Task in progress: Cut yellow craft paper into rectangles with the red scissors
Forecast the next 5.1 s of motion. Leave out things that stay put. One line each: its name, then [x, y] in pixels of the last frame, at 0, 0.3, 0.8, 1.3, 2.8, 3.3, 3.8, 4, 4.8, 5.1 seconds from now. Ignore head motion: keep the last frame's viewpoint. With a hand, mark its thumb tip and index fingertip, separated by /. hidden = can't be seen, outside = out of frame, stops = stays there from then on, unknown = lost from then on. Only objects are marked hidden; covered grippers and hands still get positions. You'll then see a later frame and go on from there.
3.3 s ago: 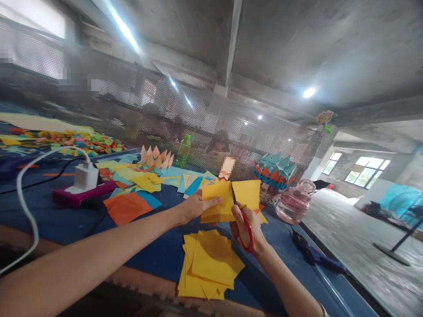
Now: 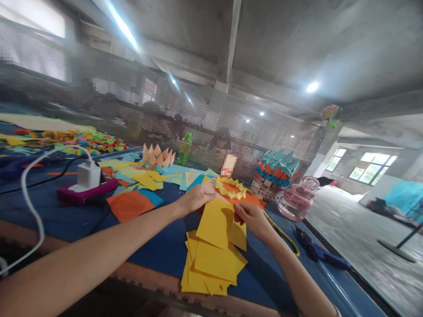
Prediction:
yellow paper sheets: [215, 224] [215, 224] [196, 251] stops
yellow paper sheets: [239, 233] [239, 233] [239, 233] [237, 230] [226, 199] [221, 198] [219, 200] [219, 199] [226, 200] [224, 202]
single yellow paper rectangle: hidden hidden [225, 209] [216, 206] hidden hidden hidden hidden hidden hidden
left hand: [220, 197]/[214, 208] [218, 196]/[212, 208] [212, 223]/[214, 222] [216, 201]/[215, 200] [216, 193]/[214, 192] [216, 189]/[213, 183] [217, 188]/[213, 187] [217, 189]/[213, 187] [225, 202]/[226, 203] [225, 205]/[228, 204]
right hand: [234, 204]/[235, 218] [233, 209]/[237, 217] [241, 200]/[242, 203] [236, 206]/[235, 211] [238, 198]/[235, 199] [231, 205]/[225, 209] [226, 209]/[231, 225] [226, 209]/[228, 221] [234, 203]/[229, 202] [232, 205]/[227, 204]

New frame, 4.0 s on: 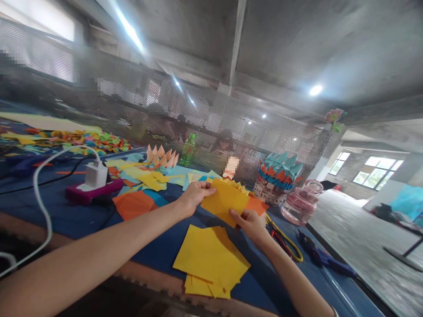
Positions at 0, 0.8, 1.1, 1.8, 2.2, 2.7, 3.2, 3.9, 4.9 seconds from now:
yellow paper sheets: [225, 202] [231, 202] [229, 204] [230, 215] [229, 214] [228, 215] [228, 203] stops
left hand: [220, 191]/[217, 189] [229, 204]/[229, 205] [229, 207]/[231, 206] [229, 219]/[232, 213] [227, 220]/[231, 212] [229, 218]/[232, 213] [228, 207]/[230, 203] [223, 212]/[228, 195] [228, 195]/[229, 194]
right hand: [230, 211]/[231, 223] [237, 205]/[232, 205] [236, 207]/[230, 206] [243, 203]/[238, 188] [241, 204]/[234, 192] [240, 205]/[234, 193] [235, 205]/[231, 201] [234, 204]/[234, 201] [234, 205]/[230, 203]

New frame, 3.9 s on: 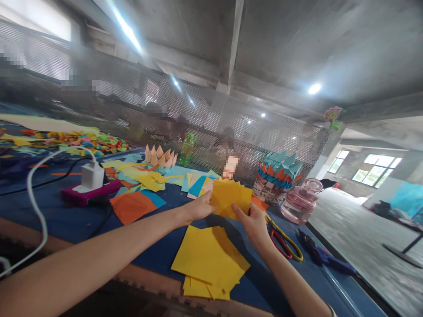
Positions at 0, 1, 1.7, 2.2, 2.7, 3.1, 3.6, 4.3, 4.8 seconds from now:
red and yellow handled scissors: [282, 237] [282, 237] [282, 237] [282, 237] [282, 239] [284, 226] [245, 214] [244, 222] [242, 221]
yellow paper sheets: [231, 200] [228, 201] [228, 201] [223, 202] [211, 182] [209, 180] [212, 178] [217, 182] [219, 184]
left hand: [222, 212]/[227, 195] [227, 195]/[228, 194] [227, 198]/[228, 198] [225, 203]/[225, 198] [214, 184]/[211, 181] [211, 181]/[208, 178] [208, 180]/[209, 180] [217, 184]/[217, 185] [218, 185]/[219, 186]
right hand: [233, 204]/[233, 201] [233, 205]/[229, 203] [232, 205]/[230, 203] [230, 206]/[227, 204] [285, 240]/[282, 235] [284, 226]/[287, 217] [236, 206]/[239, 204] [234, 210]/[234, 223] [233, 211]/[236, 226]

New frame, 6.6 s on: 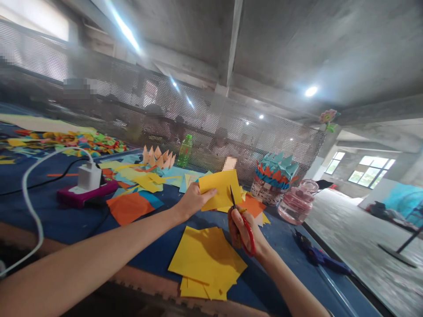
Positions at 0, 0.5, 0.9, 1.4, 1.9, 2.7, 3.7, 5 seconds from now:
red and yellow handled scissors: [240, 223] [240, 223] [241, 223] [243, 224] [244, 223] hidden [245, 223] [256, 216]
yellow paper sheets: [219, 190] [218, 190] [219, 193] [220, 195] [221, 198] [221, 199] [221, 201] [218, 197]
narrow yellow paper strip: hidden hidden hidden hidden hidden [239, 190] [240, 191] [227, 224]
left hand: [221, 191]/[221, 191] [221, 191]/[221, 189] [224, 194]/[224, 192] [224, 195]/[224, 194] [228, 199]/[226, 199] [228, 199]/[227, 197] [229, 205]/[229, 201] [225, 199]/[223, 199]

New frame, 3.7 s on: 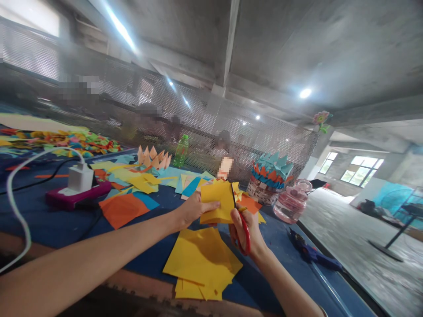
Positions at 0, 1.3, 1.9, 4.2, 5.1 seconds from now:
red and yellow handled scissors: [239, 223] [250, 216] [268, 236] stops
yellow paper sheets: [217, 202] [213, 198] [213, 198] [209, 227] [211, 223]
narrow yellow paper strip: [236, 191] [223, 225] [223, 225] hidden hidden
left hand: [224, 205]/[224, 201] [221, 199]/[219, 199] [219, 198]/[216, 201] [183, 176]/[180, 179] [208, 211]/[204, 211]
right hand: [231, 210]/[229, 220] [241, 202]/[244, 217] [240, 216]/[243, 220] [220, 221]/[221, 211] [224, 214]/[224, 210]

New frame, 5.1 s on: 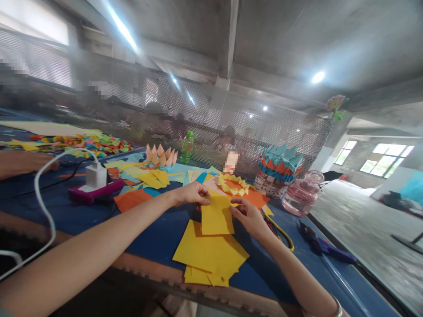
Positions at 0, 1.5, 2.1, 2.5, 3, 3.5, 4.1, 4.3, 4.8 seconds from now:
stack of yellow paper: [213, 256] [206, 239] [210, 222] [221, 197] [219, 207] [219, 202] stops
left hand: [214, 205]/[210, 204] [214, 204]/[213, 208] [215, 198]/[215, 202] [213, 185]/[213, 187] [216, 198]/[217, 201] [213, 198]/[216, 200] [213, 197]/[214, 199] [216, 195]/[214, 199] [218, 204]/[217, 200]
right hand: [230, 207]/[230, 203] [211, 297]/[202, 239] [233, 243]/[205, 232] [234, 224]/[220, 204] [223, 224]/[222, 214] [227, 224]/[220, 219] [235, 216]/[230, 218] [237, 215]/[232, 220] [236, 216]/[229, 216]

